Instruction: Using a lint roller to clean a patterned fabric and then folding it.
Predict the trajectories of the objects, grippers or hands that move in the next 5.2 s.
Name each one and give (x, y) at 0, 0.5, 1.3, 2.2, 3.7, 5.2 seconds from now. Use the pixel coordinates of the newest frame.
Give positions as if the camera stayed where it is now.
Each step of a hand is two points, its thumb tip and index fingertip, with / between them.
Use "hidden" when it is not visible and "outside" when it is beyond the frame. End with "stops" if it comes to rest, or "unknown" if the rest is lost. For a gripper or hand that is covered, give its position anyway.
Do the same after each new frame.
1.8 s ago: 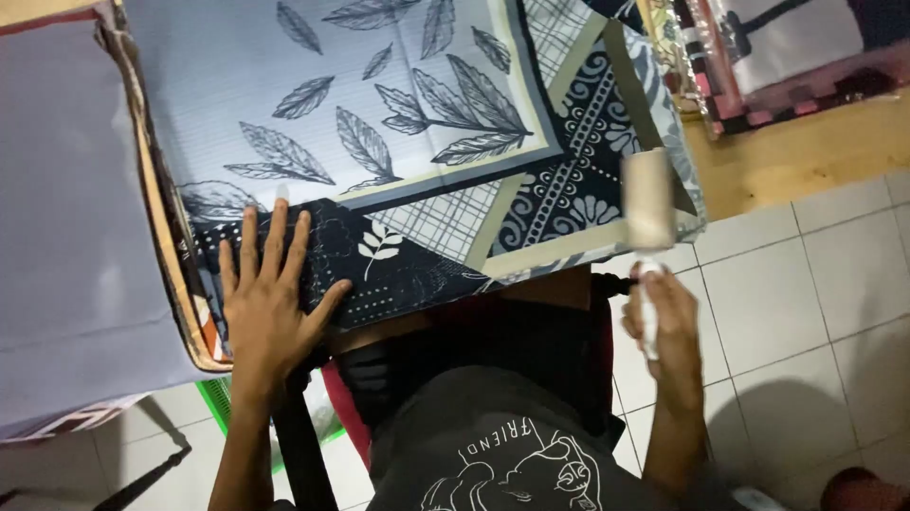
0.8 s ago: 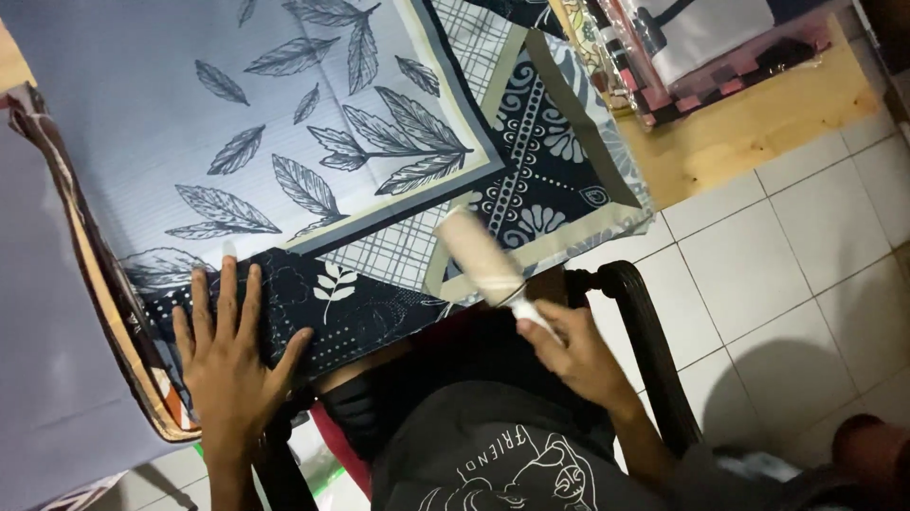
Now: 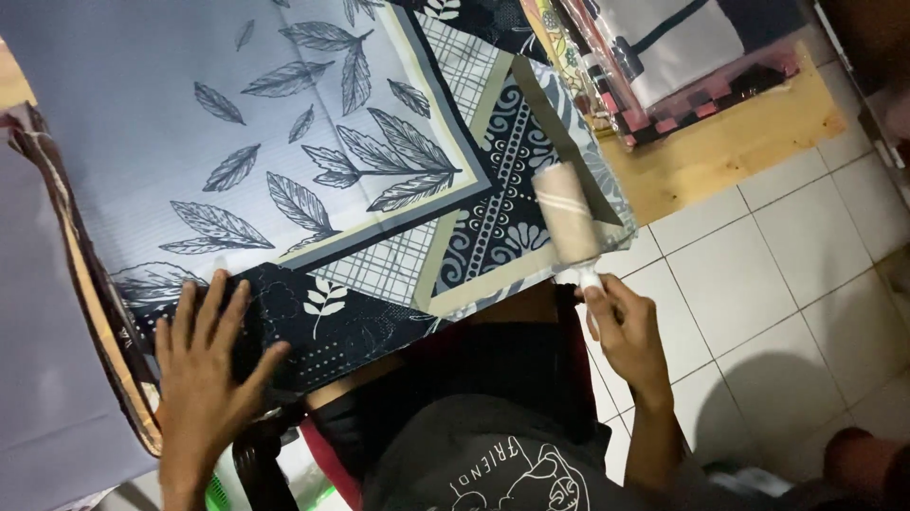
white-handled lint roller: (572, 233) (396, 191) (550, 134) (443, 141) (482, 109) (528, 75)
left hand: (285, 345)/(244, 277) (318, 198)/(274, 129) (325, 212)/(278, 128) stops
right hand: (588, 288)/(575, 302) (429, 243)/(433, 218) (559, 189)/(574, 170) (470, 193)/(478, 173) (504, 162)/(514, 142) (543, 133)/(556, 129)

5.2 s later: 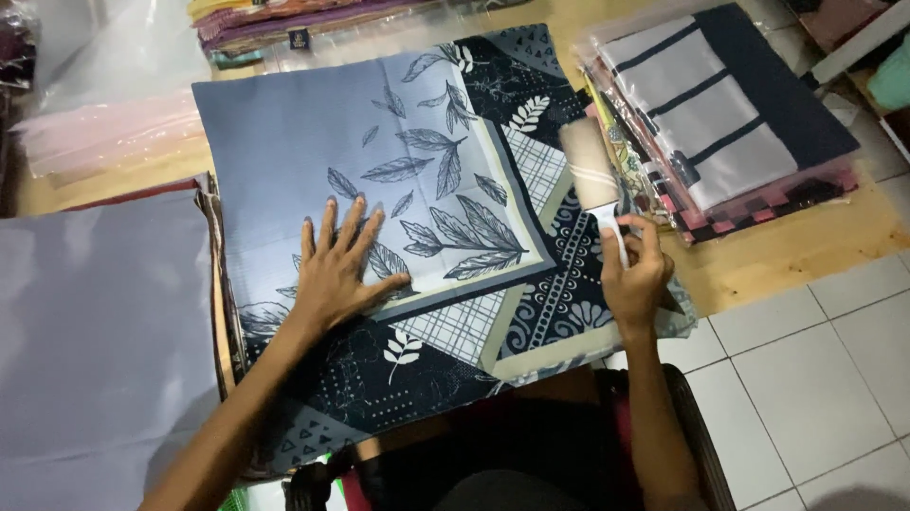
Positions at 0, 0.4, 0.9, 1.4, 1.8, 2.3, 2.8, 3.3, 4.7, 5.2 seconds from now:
white-handled lint roller: (594, 182) (590, 186) (620, 189) (629, 192) (551, 224) (619, 207) (644, 224) (651, 249) (623, 318) (571, 293)
left hand: (413, 281)/(383, 212) (412, 202)/(395, 171) (443, 70)/(416, 34) (428, 75)/(419, 54) (484, 260)/(472, 198) (487, 277)/(473, 208) (485, 278)/(473, 208) (485, 277)/(472, 209) (513, 397)/(530, 318) (512, 400)/(529, 322)
right hand: (606, 229)/(617, 226) (608, 237)/(605, 232) (622, 240)/(621, 237) (629, 241)/(625, 242) (559, 274)/(572, 260) (623, 253)/(636, 245) (646, 269)/(660, 264) (652, 298)/(666, 289) (631, 376)/(641, 362) (579, 340)/(588, 330)

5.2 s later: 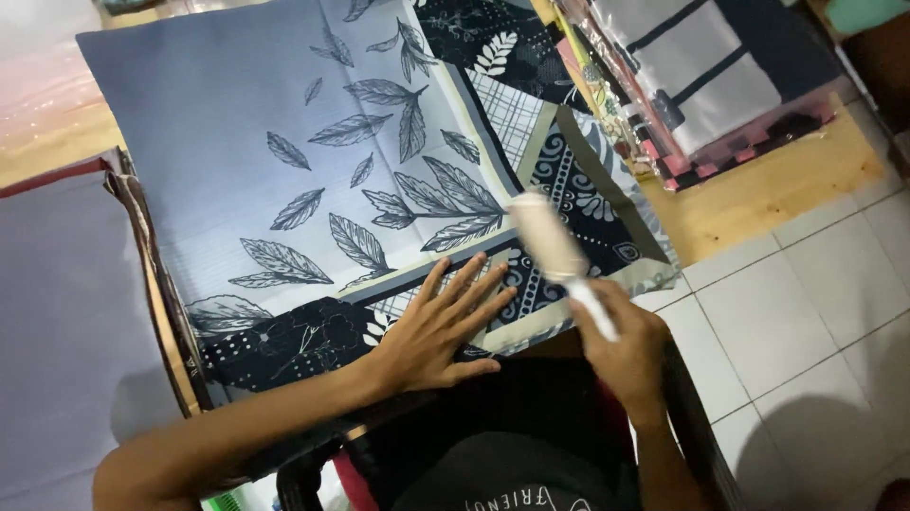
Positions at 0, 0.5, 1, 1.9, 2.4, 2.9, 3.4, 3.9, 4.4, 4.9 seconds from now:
white-handled lint roller: (557, 254) (632, 199) (406, 209) (426, 369) (258, 267) (262, 279) (318, 430) (308, 411) (273, 309) (270, 264)
left hand: (505, 375)/(516, 291) (502, 360)/(513, 280) (357, 177)/(324, 116) (341, 172)/(323, 118) (232, 177)/(218, 165) (237, 179)/(216, 162) (232, 181)/(209, 165) (230, 181)/(208, 163) (228, 181)/(207, 166) (207, 146)/(206, 138)
right hand: (568, 302)/(577, 291) (636, 255)/(649, 240) (450, 225)/(442, 204) (473, 359)/(457, 342) (309, 270)/(299, 257) (314, 278)/(300, 252) (362, 399)/(353, 383) (357, 404)/(356, 381) (317, 308)/(330, 300) (320, 272)/(308, 244)

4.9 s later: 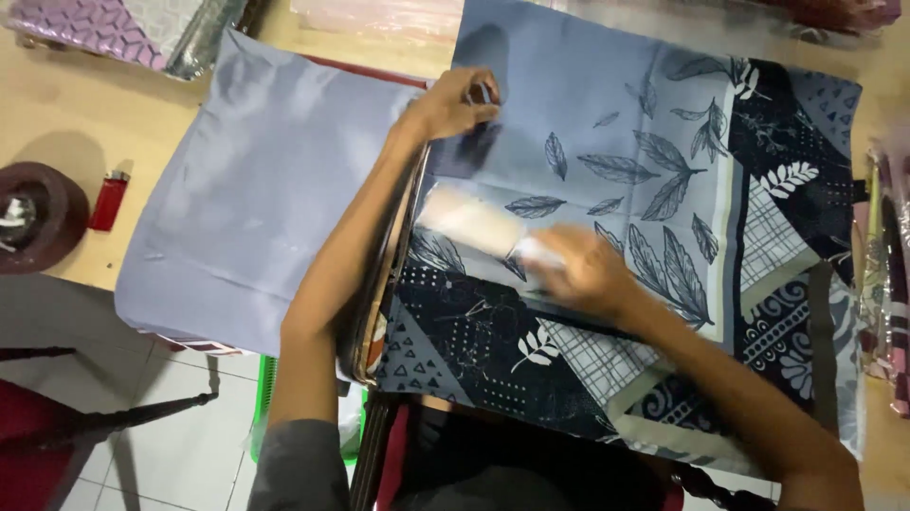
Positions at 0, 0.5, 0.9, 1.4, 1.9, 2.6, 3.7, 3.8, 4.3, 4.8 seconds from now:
white-handled lint roller: (489, 230) (532, 182) (550, 149) (509, 249) (492, 260) (465, 262) (578, 187) (559, 239) (625, 184) (590, 315)
left hand: (495, 111)/(497, 104) (499, 111)/(516, 90) (493, 112)/(515, 86) (489, 113)/(510, 85) (471, 103)/(492, 92) (499, 79)/(493, 73) (542, 118)/(558, 92) (541, 120)/(556, 93) (600, 126)/(615, 101) (605, 135)/(623, 102)
right hand: (526, 263)/(524, 233) (562, 211)/(570, 207) (586, 177)/(589, 169) (552, 259)/(559, 253) (536, 272)/(541, 272) (512, 274)/(512, 270) (608, 204)/(617, 208) (593, 258)/(603, 261) (662, 209)/(667, 195) (636, 324)/(640, 320)

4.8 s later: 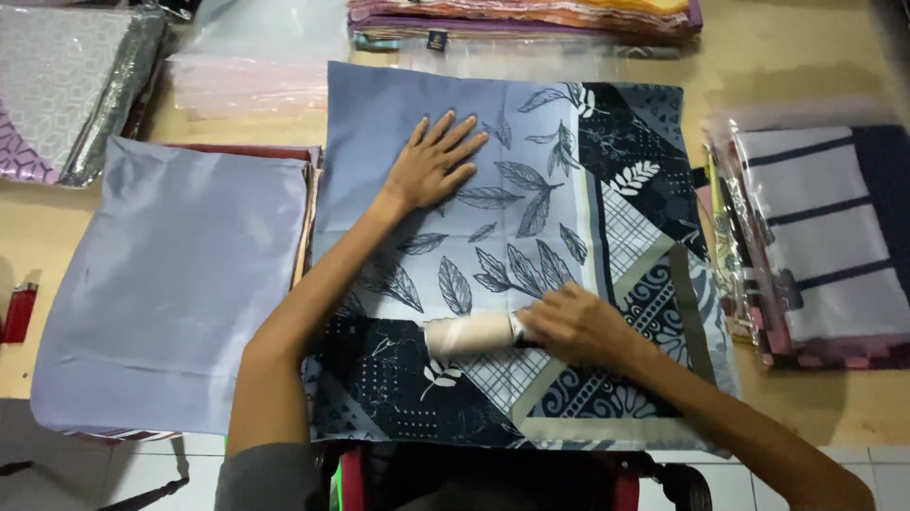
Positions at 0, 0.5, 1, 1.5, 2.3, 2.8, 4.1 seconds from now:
white-handled lint roller: (486, 332) (490, 303) (533, 209) (678, 199) (606, 203) (687, 228) (648, 241)
left hand: (474, 169)/(485, 139) (474, 167)/(486, 132) (504, 184)/(507, 149) stops
right hand: (525, 333)/(532, 328) (529, 313)/(531, 304) (549, 258)/(538, 253) (652, 240)/(642, 243) (600, 260)/(585, 253) (648, 269)/(642, 266) (627, 288)/(615, 285)

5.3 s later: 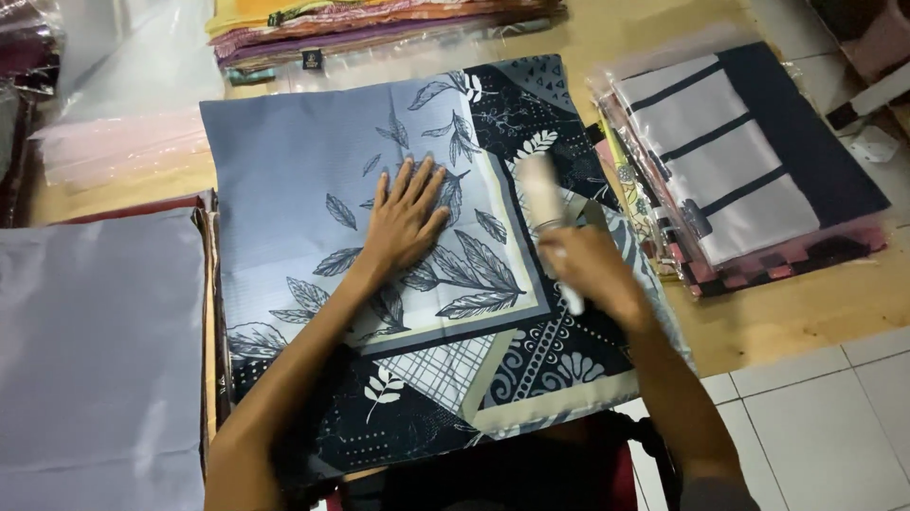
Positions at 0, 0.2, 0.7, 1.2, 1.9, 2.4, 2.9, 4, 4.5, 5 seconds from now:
white-handled lint roller: (545, 207) (589, 192) (552, 202) (509, 209) (528, 205) (490, 223) (518, 200) (516, 271) (622, 240) (601, 249)
left hand: (449, 210)/(445, 170) (450, 210)/(446, 170) (448, 210)/(446, 171) (449, 210)/(447, 171) (448, 210)/(445, 171) (448, 211)/(446, 169) (445, 210)/(445, 171) (440, 272)/(419, 213) stops
right hand: (540, 258)/(531, 254) (565, 238)/(564, 237) (547, 248)/(540, 242) (515, 262)/(509, 256) (528, 257)/(519, 248) (500, 276)/(489, 268) (524, 256)/(515, 253) (526, 328)/(538, 324) (609, 291)/(631, 290) (601, 297)/(621, 300)

